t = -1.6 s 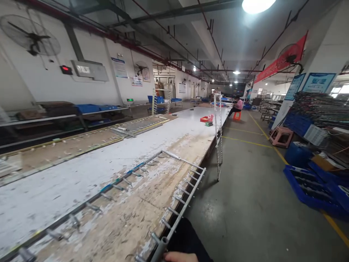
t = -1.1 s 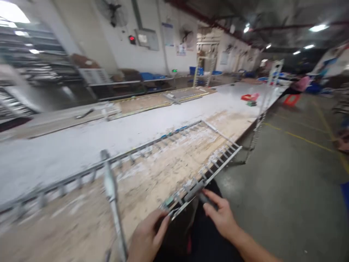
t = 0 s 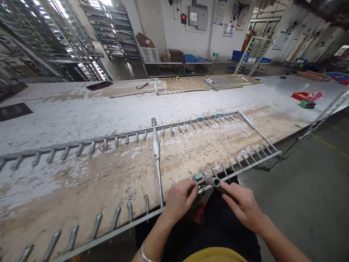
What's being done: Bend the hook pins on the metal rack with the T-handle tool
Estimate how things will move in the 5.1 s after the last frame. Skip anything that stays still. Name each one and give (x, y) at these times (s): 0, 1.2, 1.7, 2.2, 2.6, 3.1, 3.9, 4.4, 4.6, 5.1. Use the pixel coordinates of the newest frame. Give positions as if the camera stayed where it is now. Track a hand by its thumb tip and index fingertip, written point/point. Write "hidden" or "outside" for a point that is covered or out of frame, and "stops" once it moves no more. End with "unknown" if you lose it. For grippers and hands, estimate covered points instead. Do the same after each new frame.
grey metal T-handle pipe tool: (215, 183) (213, 186) (225, 187) (211, 186) (210, 185) (221, 183) (204, 189) (208, 190) (217, 190) (209, 186)
right hand: (226, 195)/(217, 183) (226, 200)/(217, 187) (234, 201)/(224, 190) (229, 198)/(219, 188) (225, 196)/(215, 185) (227, 196)/(218, 185) (220, 197)/(210, 187) (224, 203)/(215, 192) (227, 203)/(218, 191) (226, 200)/(216, 189)

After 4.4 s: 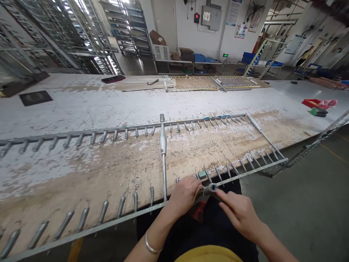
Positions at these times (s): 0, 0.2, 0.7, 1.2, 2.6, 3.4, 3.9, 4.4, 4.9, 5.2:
grey metal T-handle pipe tool: (212, 189) (220, 189) (213, 185) (218, 188) (228, 192) (227, 189) (229, 186) (235, 186) (242, 179) (234, 186)
left hand: (201, 185)/(198, 191) (202, 185)/(199, 192) (202, 185)/(199, 191) (202, 185)/(198, 192) (201, 186)/(198, 191) (201, 186)/(198, 191) (196, 182)/(194, 176) (203, 182)/(205, 175) (210, 182)/(210, 185) (210, 183)/(209, 186)
right hand: (226, 204)/(218, 192) (230, 204)/(222, 191) (230, 201)/(220, 189) (230, 204)/(221, 191) (237, 206)/(228, 195) (234, 204)/(227, 194) (236, 200)/(233, 188) (240, 199)/(237, 188) (248, 195)/(246, 182) (243, 198)/(236, 186)

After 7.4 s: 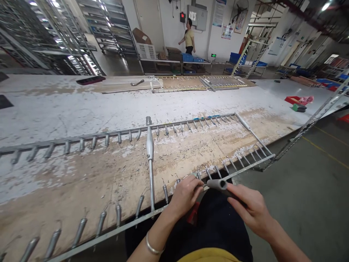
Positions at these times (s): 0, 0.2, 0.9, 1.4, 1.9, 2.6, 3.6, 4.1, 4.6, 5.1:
grey metal T-handle pipe tool: (219, 186) (211, 189) (215, 190) (212, 186) (212, 188) (214, 188) (219, 182) (230, 192) (212, 191) (236, 189)

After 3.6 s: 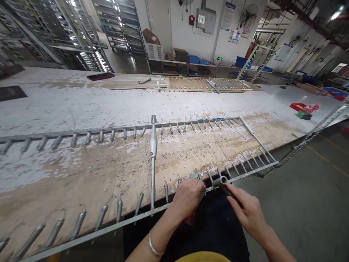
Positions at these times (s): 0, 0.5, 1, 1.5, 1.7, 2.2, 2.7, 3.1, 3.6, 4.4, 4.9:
grey metal T-handle pipe tool: (221, 183) (232, 193) (214, 190) (238, 190) (216, 193) (232, 195) (216, 195) (237, 180) (234, 180) (234, 181) (236, 179)
left hand: (201, 185)/(200, 190) (202, 185)/(199, 191) (201, 186)/(200, 191) (202, 185)/(199, 190) (202, 186)/(200, 191) (202, 186)/(199, 191) (202, 185)/(199, 191) (201, 182)/(202, 188) (189, 186)/(186, 191) (203, 182)/(205, 181) (208, 182)/(208, 185)
right hand: (233, 198)/(226, 185) (235, 204)/(228, 191) (227, 205)/(219, 190) (238, 203)/(230, 191) (228, 205)/(220, 191) (235, 205)/(227, 194) (228, 204)/(219, 192) (243, 196)/(241, 183) (239, 195)/(238, 184) (239, 193)/(237, 183) (242, 192)/(240, 181)

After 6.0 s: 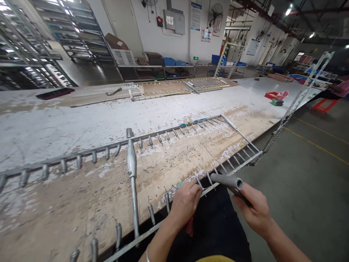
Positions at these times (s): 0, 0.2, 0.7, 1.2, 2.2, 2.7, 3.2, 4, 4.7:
grey metal T-handle pipe tool: (228, 183) (217, 184) (220, 186) (217, 192) (218, 186) hidden hidden (213, 189) (213, 192)
right hand: (234, 196)/(225, 186) (229, 197)/(221, 185) (231, 199)/(223, 188) (230, 203)/(221, 192) (228, 201)/(220, 189) unknown

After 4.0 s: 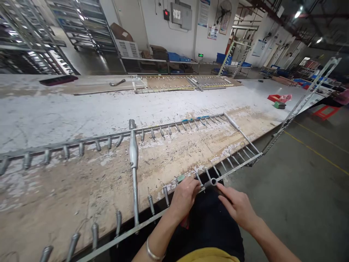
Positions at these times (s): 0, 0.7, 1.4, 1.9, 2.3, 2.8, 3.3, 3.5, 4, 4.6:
grey metal T-handle pipe tool: (212, 183) (212, 187) (214, 187) (225, 180) (217, 182) (216, 184) (230, 184) (220, 181) (226, 176) (231, 175)
left hand: (200, 184)/(201, 189) (200, 185)/(201, 188) (200, 185)/(200, 188) (199, 184)/(200, 188) (200, 184)/(200, 189) (200, 185)/(200, 188) (200, 185)/(200, 188) (198, 184)/(198, 187) (200, 181)/(200, 168) (207, 181)/(209, 183)
right hand: (228, 196)/(220, 184) (227, 195)/(220, 184) (228, 196)/(220, 185) (231, 195)/(225, 184) (228, 196)/(220, 185) (228, 197)/(220, 184) (231, 196)/(224, 185) (228, 193)/(224, 181) (232, 188)/(231, 178) (237, 188)/(235, 178)

